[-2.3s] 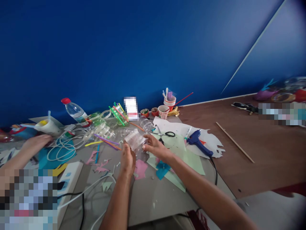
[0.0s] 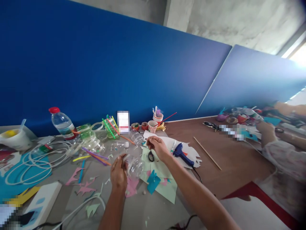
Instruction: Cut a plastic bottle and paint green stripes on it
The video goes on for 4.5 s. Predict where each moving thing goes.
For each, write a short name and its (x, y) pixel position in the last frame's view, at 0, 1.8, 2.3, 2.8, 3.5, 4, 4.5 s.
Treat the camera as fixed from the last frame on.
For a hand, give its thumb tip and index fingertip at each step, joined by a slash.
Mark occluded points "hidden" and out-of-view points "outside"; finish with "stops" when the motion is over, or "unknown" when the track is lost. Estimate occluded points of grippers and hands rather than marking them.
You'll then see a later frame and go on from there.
red paintbrush: (167, 118) (164, 116) (168, 111) (167, 112) (166, 112) (165, 112) (171, 109)
right hand: (149, 139)/(147, 141) (161, 116)/(161, 119) (164, 114)/(162, 117) unknown

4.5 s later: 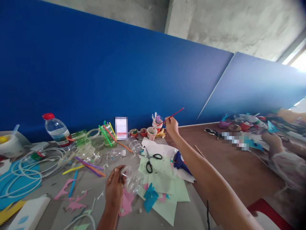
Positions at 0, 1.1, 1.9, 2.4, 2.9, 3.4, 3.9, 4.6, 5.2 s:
clear cut plastic bottle section: (132, 180) hidden (132, 181) (135, 174) (132, 180) (131, 181) (131, 181) (127, 182) (134, 172)
red paintbrush: (171, 116) (151, 118) (151, 117) (150, 117) (144, 119) (139, 121) (140, 135) (141, 176) (148, 169)
right hand: (166, 118)/(164, 121) (148, 119)/(147, 121) (150, 118)/(148, 119) (149, 117)/(147, 119) (143, 119)/(141, 121) (138, 122)/(137, 123) unknown

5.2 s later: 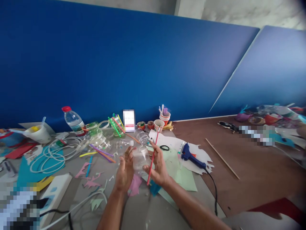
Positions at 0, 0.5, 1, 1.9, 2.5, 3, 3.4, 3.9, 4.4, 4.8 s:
clear cut plastic bottle section: (140, 159) (142, 156) (134, 152) stops
red paintbrush: (153, 157) (156, 157) (166, 148) (171, 151) (169, 150) (170, 151) (170, 152) (170, 151) (168, 149) (168, 149)
left hand: (124, 155)/(132, 147) (142, 162)/(142, 151) (128, 156)/(133, 148) (135, 156)/(134, 149) (136, 155)/(133, 149) (136, 156)/(130, 149) (137, 156)/(130, 148) (136, 156)/(129, 148) (133, 155)/(131, 148) (130, 155)/(132, 150)
right hand: (143, 167)/(152, 145) (148, 163)/(155, 144) (173, 144)/(162, 143) (168, 145)/(162, 149) (165, 147)/(162, 149) (163, 149)/(162, 150) (162, 150)/(161, 150) (162, 149)/(161, 150) (163, 147)/(163, 149) (165, 147)/(164, 148)

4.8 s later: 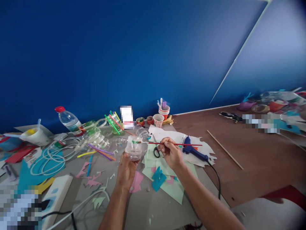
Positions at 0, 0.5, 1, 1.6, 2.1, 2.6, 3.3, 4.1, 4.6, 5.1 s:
left hand: (128, 153)/(131, 148) (123, 150)/(132, 146) (122, 151)/(134, 150) (123, 152)/(135, 151) (130, 154)/(137, 152) (126, 151)/(136, 151) (122, 150)/(132, 148) (121, 150)/(129, 147) (121, 151)/(126, 146) (124, 151)/(126, 144)

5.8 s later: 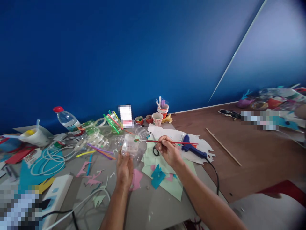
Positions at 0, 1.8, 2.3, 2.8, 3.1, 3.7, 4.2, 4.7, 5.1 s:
clear cut plastic bottle section: (131, 146) (127, 145) (137, 147) (143, 144) (140, 144) (131, 144) stops
red paintbrush: (167, 142) (175, 141) (156, 162) (160, 158) (162, 159) (174, 150) (169, 147) (171, 145) (170, 143)
left hand: (127, 151)/(125, 145) (132, 152)/(120, 147) (142, 156)/(126, 148) unknown
right hand: (162, 140)/(161, 142) (167, 135)/(162, 132) (144, 162)/(146, 140) (148, 155)/(148, 138) (148, 156)/(147, 139) (169, 141)/(159, 132) (160, 144)/(157, 144) (160, 143)/(159, 142) (162, 142)/(160, 142)

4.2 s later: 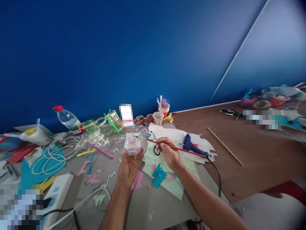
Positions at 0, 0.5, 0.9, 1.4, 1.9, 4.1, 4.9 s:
left hand: (127, 148)/(131, 146) (125, 148)/(131, 146) (126, 148)/(131, 147) (129, 150)/(125, 144) (131, 150)/(123, 144) unknown

